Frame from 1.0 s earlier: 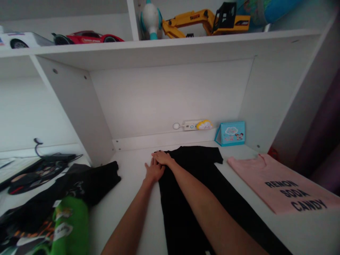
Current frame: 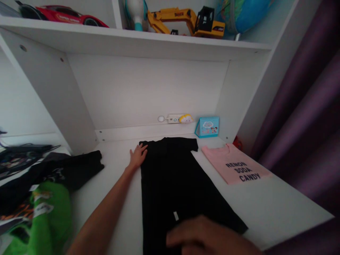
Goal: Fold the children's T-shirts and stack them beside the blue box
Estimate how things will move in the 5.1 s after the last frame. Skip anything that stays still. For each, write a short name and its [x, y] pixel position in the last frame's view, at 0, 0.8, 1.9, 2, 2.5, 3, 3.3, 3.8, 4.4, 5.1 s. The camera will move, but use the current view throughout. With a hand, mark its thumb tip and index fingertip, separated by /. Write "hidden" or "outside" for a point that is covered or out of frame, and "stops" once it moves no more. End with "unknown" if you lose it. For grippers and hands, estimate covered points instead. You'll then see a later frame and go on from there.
black T-shirt with colorful cartoon print: [174, 186] [175, 185] [170, 190] [170, 190] [171, 192] [169, 192] [167, 192] [165, 186] [165, 178] [165, 179]
left hand: [147, 150]/[148, 145] [157, 158]/[159, 153] [155, 157]/[156, 156] [153, 155]/[156, 155] [156, 146]/[153, 145] [156, 141]/[152, 134] [153, 149]/[149, 143] [166, 162]/[162, 151] [167, 162]/[164, 151] [169, 162]/[165, 151]
right hand: [184, 242]/[170, 234] [191, 145]/[193, 145] [170, 161]/[170, 155] [189, 178]/[189, 171] [220, 226]/[204, 214] [216, 234]/[207, 213] outside/[191, 245] [179, 195]/[173, 177] [169, 139]/[170, 139] [159, 148]/[159, 142]

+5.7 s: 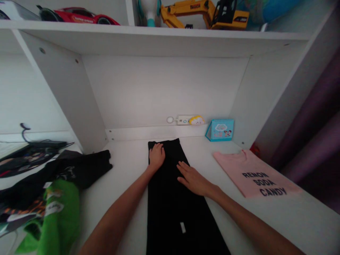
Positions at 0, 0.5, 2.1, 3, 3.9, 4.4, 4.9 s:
black T-shirt with colorful cartoon print: [174, 191] [171, 193] [182, 229] [176, 185] [181, 147] [177, 196] [176, 185]
left hand: [163, 149]/[163, 144] [167, 151]/[162, 143] outside [156, 159]/[153, 161] [150, 140]/[153, 134] [175, 200]/[181, 190] [145, 180]/[158, 175]
right hand: [178, 179]/[177, 166] [197, 242]/[188, 207] outside/[236, 254] [189, 159]/[188, 158] [211, 152]/[210, 147] [202, 181]/[194, 175] [192, 233]/[183, 210]

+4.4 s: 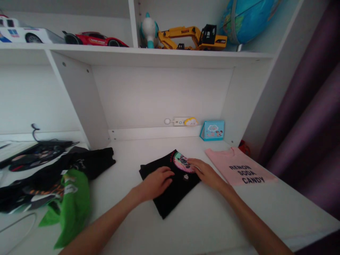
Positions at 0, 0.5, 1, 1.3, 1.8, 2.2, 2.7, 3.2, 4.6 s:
black T-shirt with colorful cartoon print: [171, 181] [171, 174] [168, 173] stops
left hand: [169, 183]/[174, 177] [145, 172]/[156, 168] [163, 165]/[163, 157] [168, 183]/[173, 171] [167, 200]/[177, 188] [167, 200]/[177, 189] [166, 200]/[178, 194] [167, 200]/[179, 191] [164, 202]/[180, 195]
right hand: [192, 169]/[186, 166] [183, 208]/[176, 192] [178, 184]/[174, 172] [180, 182]/[176, 170] [182, 181]/[177, 172] [178, 188]/[177, 172] [179, 184]/[177, 172] [180, 186]/[177, 172] [178, 187]/[177, 174]

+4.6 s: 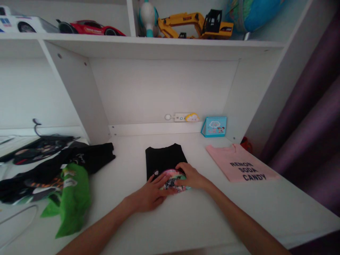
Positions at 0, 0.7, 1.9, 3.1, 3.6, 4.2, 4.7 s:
left hand: [162, 197]/[178, 190] [170, 199]/[181, 186] [171, 198]/[179, 183] [165, 169]/[173, 167] [164, 168]/[172, 165] stops
right hand: [177, 182]/[176, 169] [181, 177]/[176, 169] [182, 171]/[177, 168] [196, 207]/[182, 196] [188, 211]/[176, 203] [178, 195]/[168, 193] [175, 197]/[165, 195]

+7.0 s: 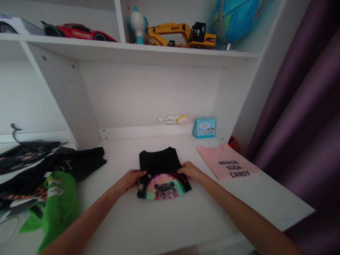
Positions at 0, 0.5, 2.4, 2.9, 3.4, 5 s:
black T-shirt with colorful cartoon print: [162, 173] [168, 173] [175, 159] [192, 165] [215, 172] [215, 172]
pink T-shirt with black lettering: [227, 161] [227, 161] [193, 158] [202, 159] [214, 160] [214, 160]
black T-shirt with white lettering: [65, 165] [65, 165] [65, 165] [65, 165] [55, 169] [172, 163]
left hand: [148, 172]/[147, 175] [151, 169]/[148, 163] [154, 173]/[153, 167] [111, 181]/[113, 172] [44, 162]/[43, 162] unknown
right hand: [178, 173]/[179, 174] [218, 173]/[218, 169] [183, 177]/[182, 163] unknown

